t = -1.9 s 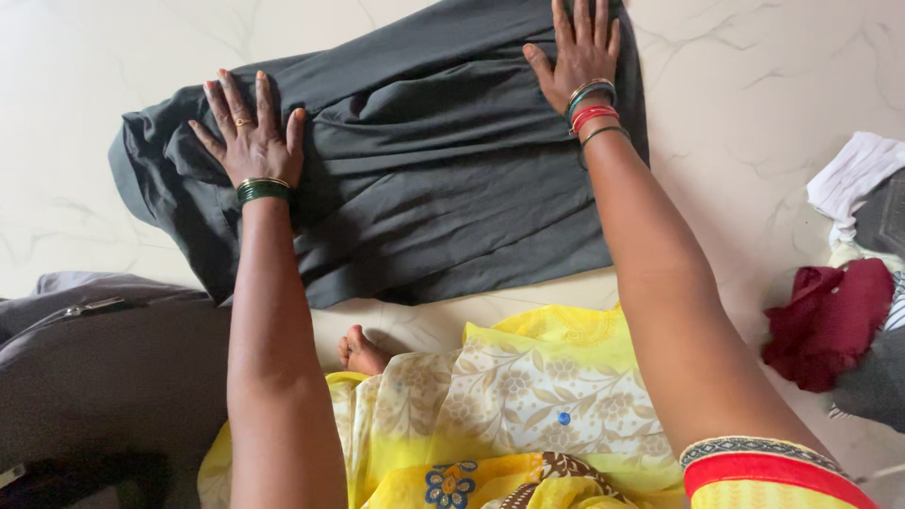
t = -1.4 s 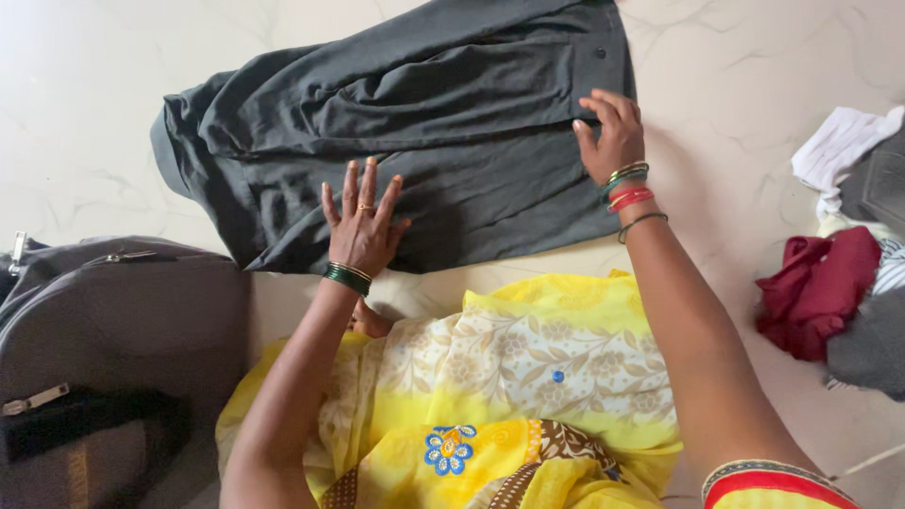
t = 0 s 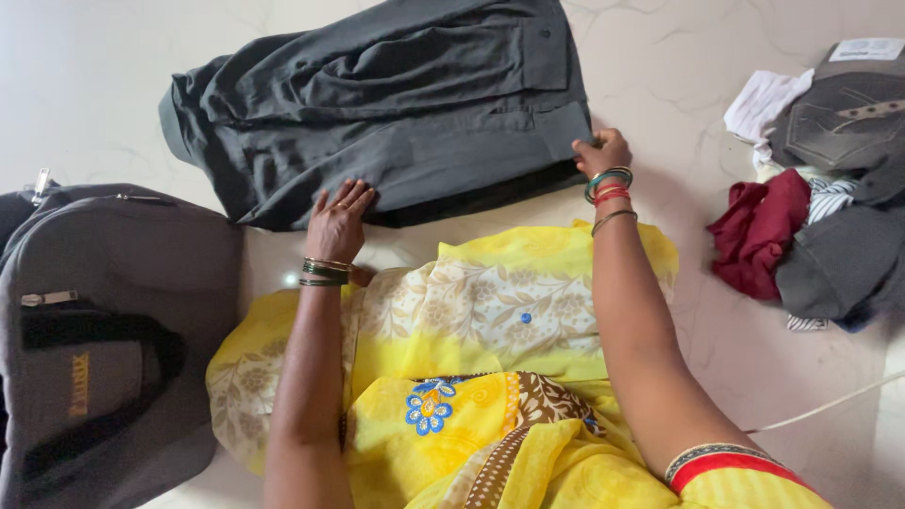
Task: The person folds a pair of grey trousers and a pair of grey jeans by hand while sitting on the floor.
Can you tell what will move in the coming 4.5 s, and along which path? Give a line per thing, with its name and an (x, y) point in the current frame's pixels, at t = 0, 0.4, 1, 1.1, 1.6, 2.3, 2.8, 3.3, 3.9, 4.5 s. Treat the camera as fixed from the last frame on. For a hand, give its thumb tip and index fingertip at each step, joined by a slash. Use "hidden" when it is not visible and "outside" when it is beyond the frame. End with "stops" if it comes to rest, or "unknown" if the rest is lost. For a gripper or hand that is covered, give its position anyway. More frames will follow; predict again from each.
dark grey long-sleeved shirt: (396, 116) (403, 117) (398, 110) (396, 111) (406, 117) (422, 128) (417, 102) (422, 97) (422, 101) (428, 88)
left hand: (353, 219)/(371, 190) (393, 190)/(377, 157) (376, 191)/(328, 152) (363, 187)/(316, 153) (316, 197)/(284, 186) (315, 138)/(300, 126) (300, 57)/(289, 29) (400, 62)/(399, 37) (444, 33)/(434, 25) (344, 38)/(330, 6)
right hand: (579, 137)/(593, 135) (527, 137)/(550, 101) (516, 129)/(548, 94) (535, 127)/(569, 94) (572, 166)/(613, 152) (559, 85)/(568, 60) outside outside (590, 8)/outside (477, 13)/outside

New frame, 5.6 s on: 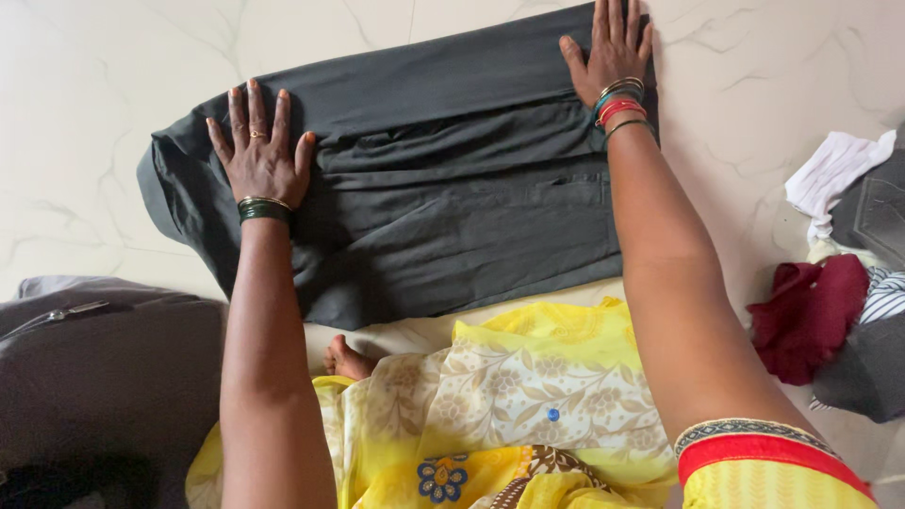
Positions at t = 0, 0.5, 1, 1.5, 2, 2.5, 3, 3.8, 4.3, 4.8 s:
dark grey long-sleeved shirt: (410, 173) (422, 174) (418, 180) (434, 195) (433, 197) (422, 183) (427, 178) (419, 170) stops
left hand: (312, 135)/(284, 94) (334, 154)/(310, 111) (341, 206)/(339, 163) (310, 193)/(308, 190) (281, 163)/(284, 157) (271, 169)/(275, 168) (372, 131)/(356, 87) (385, 128)/(377, 99) (417, 194)/(402, 184) (381, 189)/(363, 151)
right hand: (562, 41)/outside (550, 113)/(572, 69) (597, 168)/(593, 145) (652, 162)/(646, 156) (696, 136)/(692, 122) (629, 141)/(615, 135) (489, 116)/(505, 61) (607, 81)/(617, 46) (610, 80)/(619, 47) (701, 66)/(704, 50)

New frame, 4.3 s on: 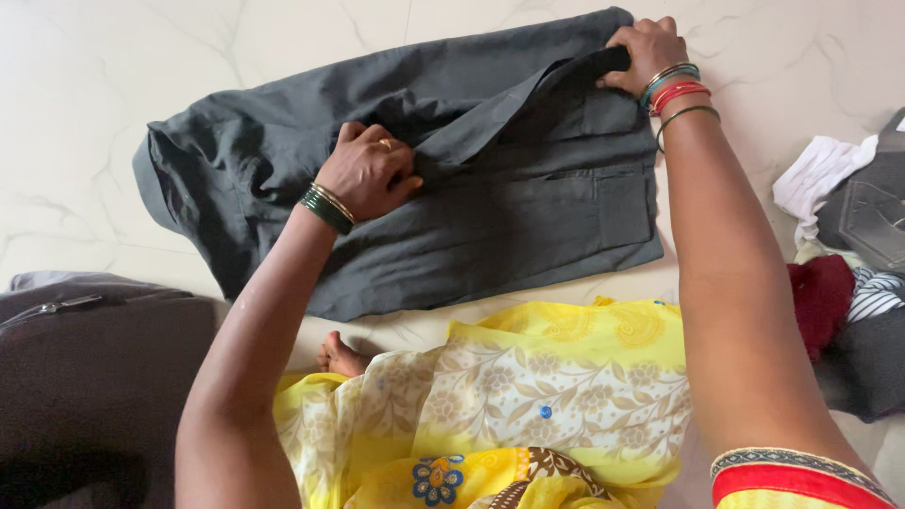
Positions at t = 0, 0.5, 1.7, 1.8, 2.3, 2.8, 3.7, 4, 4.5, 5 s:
left hand: (412, 192)/(397, 182) (376, 187)/(359, 150) (394, 125)/(355, 64) (356, 132)/(306, 77) (279, 132)/(258, 99) (243, 163)/(222, 121) (215, 136)/(196, 145) (267, 153)/(235, 116) (292, 178)/(298, 174) (346, 152)/(331, 117)
right hand: (604, 84)/(613, 51) (692, 69)/(695, 53) (489, 79)/(518, 28) (518, 66)/(552, 16) (526, 75)/(559, 31) (528, 86)/(553, 35) (578, 102)/(578, 64) (600, 120)/(582, 100) (640, 127)/(628, 123) (470, 170)/(477, 132)

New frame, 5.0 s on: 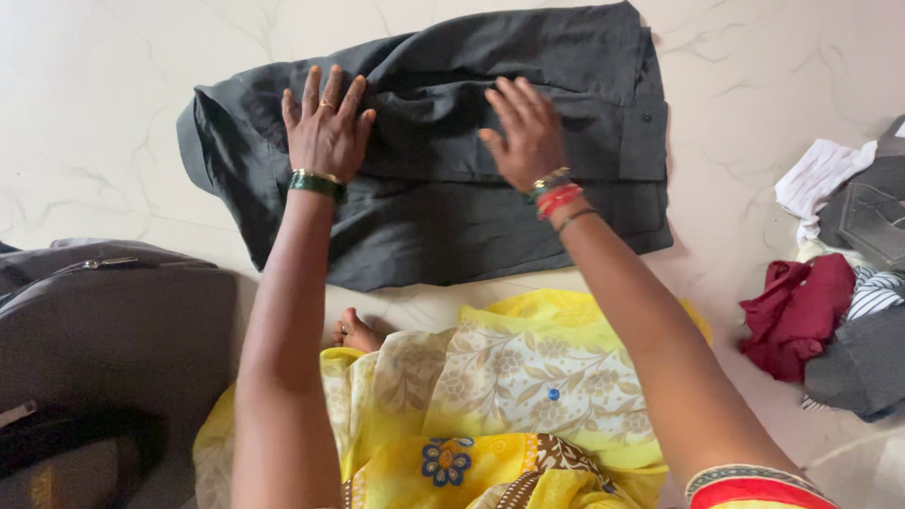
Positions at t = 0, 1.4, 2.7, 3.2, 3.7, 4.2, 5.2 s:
dark grey long-sleeved shirt: (436, 153) (432, 143) (424, 144) (423, 146) (427, 156) (431, 176) (433, 215)
left hand: (364, 114)/(351, 78) (326, 113)/(282, 65) (319, 121)/(282, 68) (321, 124)/(286, 75) (414, 211)/(396, 164) (370, 288)/(355, 234) (362, 321)/(376, 306)
right hand: (486, 137)/(494, 98) (469, 70)/(488, 27) (596, 25)/outside (575, 97)/(611, 54) (467, 208)/(490, 156) (599, 223)/(631, 183) (638, 255)/(626, 247)

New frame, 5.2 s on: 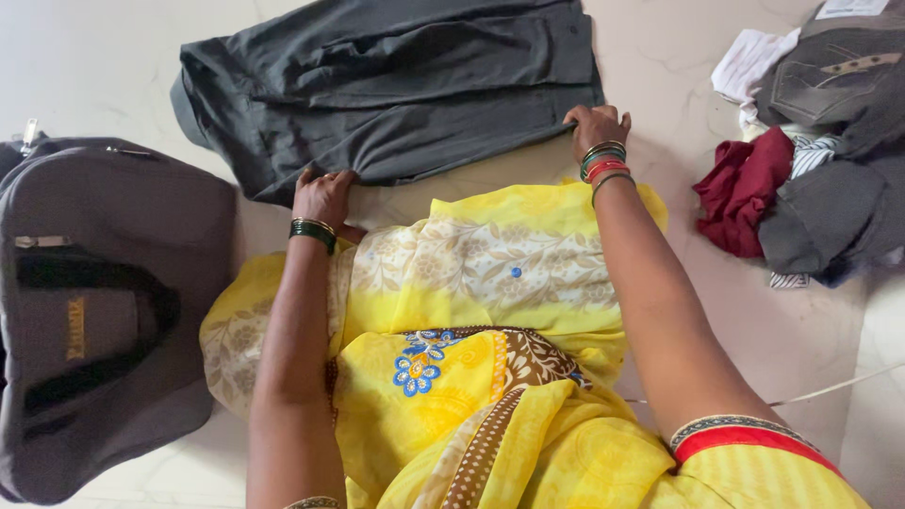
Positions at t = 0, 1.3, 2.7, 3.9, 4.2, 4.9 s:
dark grey long-sleeved shirt: (393, 91) (408, 82) (384, 55) (408, 59) (397, 59) (396, 56)
left hand: (339, 189)/(352, 179) (404, 119)/(374, 80) (276, 37)/(273, 37) (265, 59)/(256, 44) (293, 15)/outside (344, 76)/(323, 40)
right hand: (581, 128)/(570, 122) (494, 84)/(521, 41) outside outside unknown

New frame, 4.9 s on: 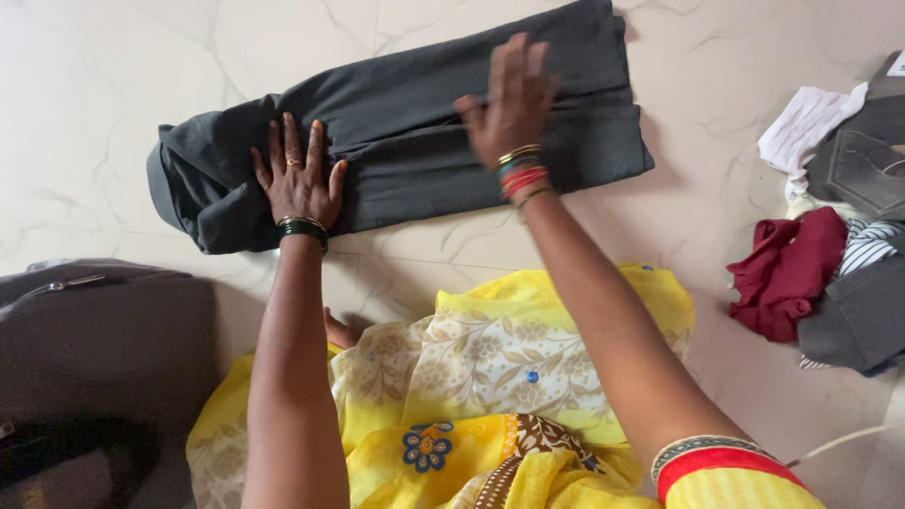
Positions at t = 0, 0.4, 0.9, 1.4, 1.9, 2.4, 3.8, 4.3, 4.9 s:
dark grey long-sleeved shirt: (403, 139) (399, 134) (397, 136) (408, 136) (407, 143) (399, 141) (413, 168) (416, 163) (392, 175)
left hand: (343, 163)/(316, 123) (344, 164)/(315, 122) (350, 152)/(315, 107) (422, 157)/(418, 131) (378, 156)/(375, 149) (369, 152)/(359, 144) (427, 189)/(405, 145) (272, 180)/(233, 146) (422, 190)/(403, 149)
right hand: (462, 105)/(497, 54) (520, 81)/(541, 36) (621, 111)/(624, 98) (597, 99)/(598, 75) (615, 89)/(617, 84) (603, 76)/(603, 70) (536, 111)/(577, 68) (517, 145)/(550, 93) (588, 153)/(629, 131)

